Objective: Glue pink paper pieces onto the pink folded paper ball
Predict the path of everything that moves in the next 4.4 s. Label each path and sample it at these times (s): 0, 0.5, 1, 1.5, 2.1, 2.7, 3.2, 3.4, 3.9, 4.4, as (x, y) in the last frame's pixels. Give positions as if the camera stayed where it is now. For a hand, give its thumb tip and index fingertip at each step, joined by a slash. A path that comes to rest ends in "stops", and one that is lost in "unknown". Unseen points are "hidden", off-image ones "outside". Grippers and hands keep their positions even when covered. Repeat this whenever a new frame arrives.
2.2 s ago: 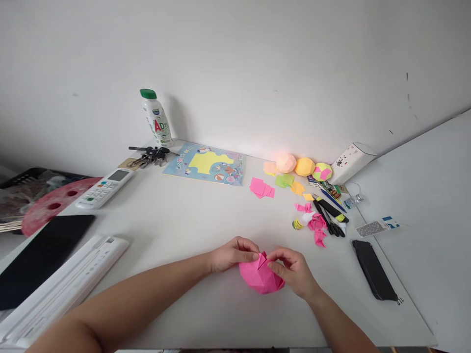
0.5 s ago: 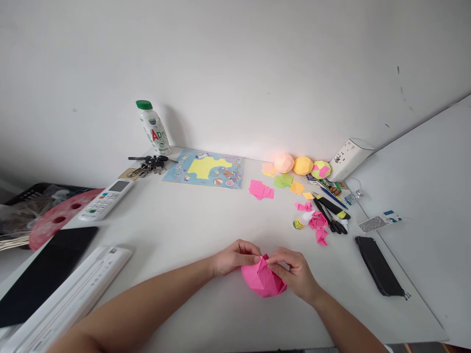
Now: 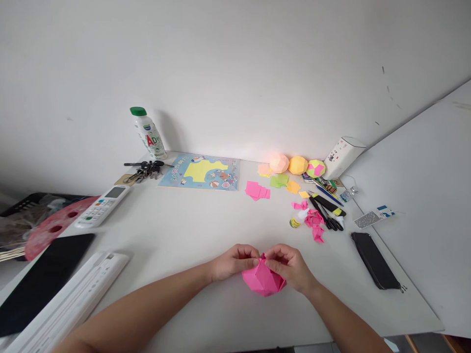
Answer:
pink folded paper ball: (263, 277) (264, 279) (265, 279) (263, 275) (263, 269) (263, 273) (262, 249) (263, 251) stops
left hand: (260, 261)/(259, 269) (261, 263)/(259, 270) (262, 271)/(257, 276) (259, 268)/(253, 271) (259, 271)/(255, 270) (261, 254)/(255, 274) (249, 238)/(273, 244) (253, 243)/(269, 243) (252, 245)/(269, 242) (255, 243)/(271, 239)
right hand: (265, 261)/(266, 259) (265, 263)/(267, 262) (265, 264)/(268, 265) (270, 258)/(264, 253) (266, 261)/(267, 264) (265, 268)/(267, 271) (278, 252)/(273, 255) (275, 262)/(267, 253) (270, 266)/(264, 265) (276, 259)/(267, 272)

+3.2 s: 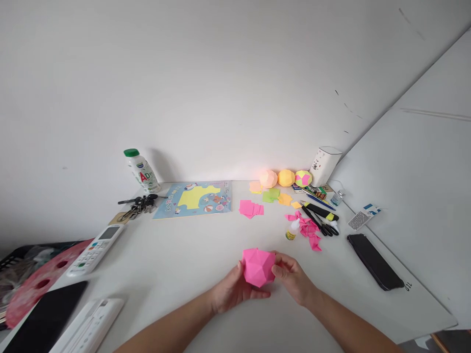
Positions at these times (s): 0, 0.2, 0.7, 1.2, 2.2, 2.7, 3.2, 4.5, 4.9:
pink folded paper ball: (258, 267) (259, 269) (259, 267) (261, 269) (257, 271) (252, 269) (263, 277) (268, 290) (264, 288)
left hand: (244, 257)/(269, 260) (248, 262)/(266, 259) (248, 264)/(265, 258) (250, 262)/(267, 254) (241, 269)/(258, 250) (237, 254)/(256, 247) (252, 269)/(253, 256) (253, 272)/(253, 285) (251, 276)/(248, 286)
right hand: (273, 267)/(270, 271) (271, 278)/(263, 270) (267, 283)/(262, 283) (272, 274)/(266, 291) (271, 289)/(268, 297) (271, 284)/(258, 283) (266, 285)/(260, 281) (280, 292)/(272, 287) (279, 281)/(273, 277)

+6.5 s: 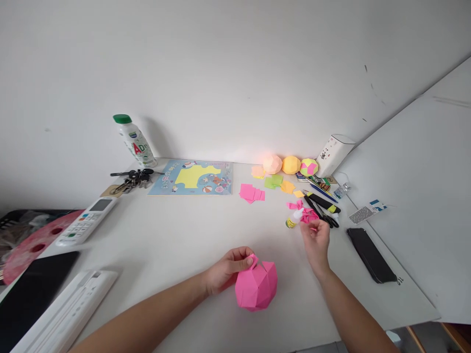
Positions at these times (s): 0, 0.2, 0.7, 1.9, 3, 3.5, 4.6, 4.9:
small glue bottle with yellow label: (294, 219) (294, 218) (294, 217) (263, 241) (267, 242) (267, 242) (265, 241) (264, 238)
left hand: (254, 259)/(251, 265) (254, 260)/(251, 269) (253, 256)/(251, 263) (252, 250)/(249, 261) stops
right hand: (302, 222)/(310, 224) (289, 224)/(299, 213) (294, 224)/(300, 210) (263, 241)/(271, 234) (264, 242)/(270, 236) (264, 242)/(270, 236) (259, 252)/(265, 238) (255, 250)/(262, 236)

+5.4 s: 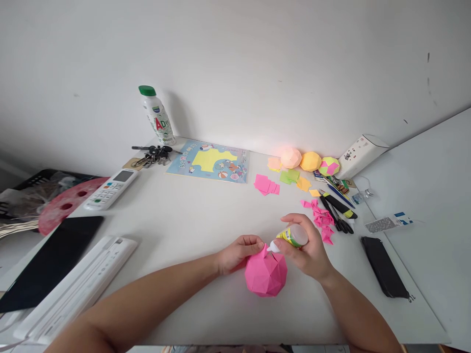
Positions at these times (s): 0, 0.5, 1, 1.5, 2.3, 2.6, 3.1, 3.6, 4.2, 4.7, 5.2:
small glue bottle with yellow label: (290, 237) (290, 237) (289, 240) (289, 240) (289, 239) (291, 237) (292, 237) (293, 237) (294, 236) (310, 218) (310, 219)
left hand: (265, 244)/(261, 253) (266, 245)/(262, 254) (266, 244)/(263, 254) (266, 245)/(262, 254) (265, 245)/(261, 254) (265, 245)/(262, 255) (266, 245)/(261, 255) (266, 245)/(261, 255) (266, 246)/(261, 255) (264, 246)/(260, 257) (264, 259)/(266, 263)
right hand: (277, 240)/(284, 224) (277, 242)/(283, 228) (276, 243)/(282, 233) (276, 241)/(284, 233) (276, 242)/(283, 233) (276, 242)/(283, 232) (276, 240)/(284, 230) (277, 241)/(286, 230) (276, 240)/(285, 229) (317, 208)/(310, 209) (299, 223)/(306, 214)

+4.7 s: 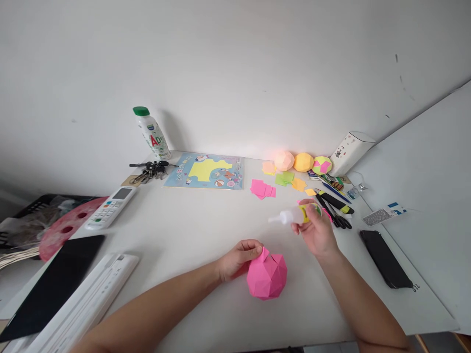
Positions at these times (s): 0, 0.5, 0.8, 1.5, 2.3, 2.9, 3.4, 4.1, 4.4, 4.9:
pink folded paper ball: (266, 276) (270, 279) (270, 281) (270, 287) (269, 294) stops
left hand: (262, 248)/(260, 260) (263, 261)/(265, 264) (264, 262)/(265, 265) (266, 263)/(267, 268) (266, 271)/(267, 277) stops
right hand: (307, 205)/(302, 207) (296, 223)/(303, 213) (301, 229)/(306, 217) (276, 270)/(276, 275) (274, 284)/(277, 280) (277, 283)/(274, 281) (276, 279)/(274, 282) (279, 279)/(275, 285) stops

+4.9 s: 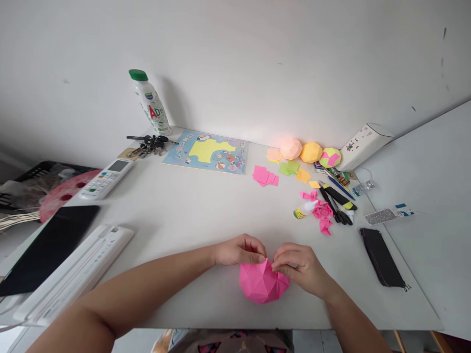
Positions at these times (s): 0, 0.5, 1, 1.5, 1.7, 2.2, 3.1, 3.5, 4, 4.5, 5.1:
left hand: (265, 260)/(264, 265) (268, 267)/(266, 273) (268, 264)/(265, 270) (268, 264)/(261, 269) (268, 264)/(262, 269) (269, 265)/(263, 271) (266, 275)/(262, 273) (268, 256)/(260, 267) (269, 261)/(260, 268) stops
right hand: (275, 265)/(272, 274) (273, 262)/(271, 260) (274, 266)/(270, 251) (271, 262)/(270, 253) (271, 264)/(270, 255) (270, 265)/(271, 257) (278, 262)/(272, 245) (276, 263)/(274, 256) (274, 266)/(273, 261) stops

